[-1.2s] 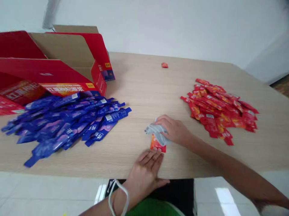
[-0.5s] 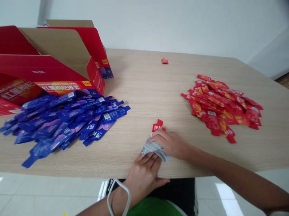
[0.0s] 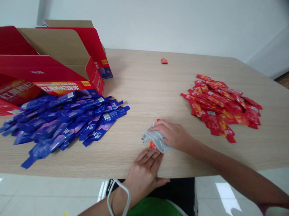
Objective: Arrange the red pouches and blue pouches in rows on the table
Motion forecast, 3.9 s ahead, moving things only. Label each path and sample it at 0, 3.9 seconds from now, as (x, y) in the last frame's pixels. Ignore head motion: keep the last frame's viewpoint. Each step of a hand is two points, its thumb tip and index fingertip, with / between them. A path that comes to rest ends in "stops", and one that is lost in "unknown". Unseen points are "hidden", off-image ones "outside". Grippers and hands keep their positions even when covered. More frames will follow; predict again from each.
left hand: (170, 182)/(163, 156) (223, 85)/(204, 88)

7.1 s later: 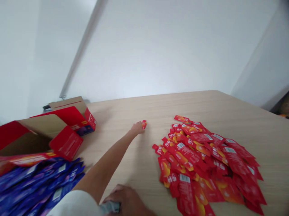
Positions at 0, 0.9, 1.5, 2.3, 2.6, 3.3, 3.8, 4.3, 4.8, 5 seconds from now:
gray cloth: (110, 208) outside (125, 209) (106, 205) (118, 169) (108, 207) outside (109, 205) (105, 214) outside
red pouch: (144, 124) outside outside (97, 197) (111, 191) outside outside outside outside outside
left hand: (145, 130)/(142, 126) outside outside outside outside outside outside outside outside outside
right hand: outside/(98, 215) outside (122, 203)/(124, 188) (101, 198)/(103, 188) (114, 165)/(118, 158) (106, 206)/(109, 194) (98, 215)/(99, 199) (108, 200)/(110, 190) (105, 211)/(107, 200) outside/(96, 207)

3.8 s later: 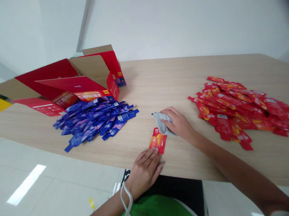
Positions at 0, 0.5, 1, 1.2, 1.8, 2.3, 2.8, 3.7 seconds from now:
gray cloth: (163, 123) (160, 122) (157, 128) (157, 127) (153, 134) (157, 122) (158, 123) (169, 119)
left hand: (161, 164)/(163, 155) (169, 179)/(161, 155) (168, 180)/(161, 155) (169, 181)/(161, 155) (168, 181)/(161, 155) (168, 180)/(161, 155) (168, 180)/(160, 154) (159, 145)/(158, 136)
right hand: (161, 121)/(158, 115) (159, 120)/(158, 116) (157, 126)/(156, 121) (156, 125)/(154, 121) (156, 132)/(151, 127) (159, 120)/(155, 115) (160, 121)/(157, 118) (170, 119)/(167, 112)

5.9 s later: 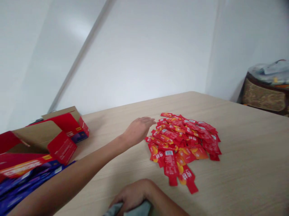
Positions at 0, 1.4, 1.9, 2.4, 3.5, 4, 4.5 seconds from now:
gray cloth: hidden (204, 122) (209, 109) stops

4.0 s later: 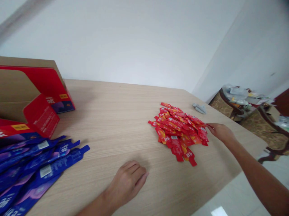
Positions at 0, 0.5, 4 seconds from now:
red pouch: (199, 122) hidden (108, 105)
left hand: (146, 174)/(147, 176) (151, 179)/(148, 181) (147, 178)/(148, 182)

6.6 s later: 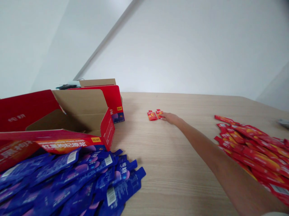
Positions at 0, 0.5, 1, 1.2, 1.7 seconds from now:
right hand: (161, 119)/(159, 115) (166, 121)/(163, 110) outside outside/(276, 174) (259, 156)/(252, 146)

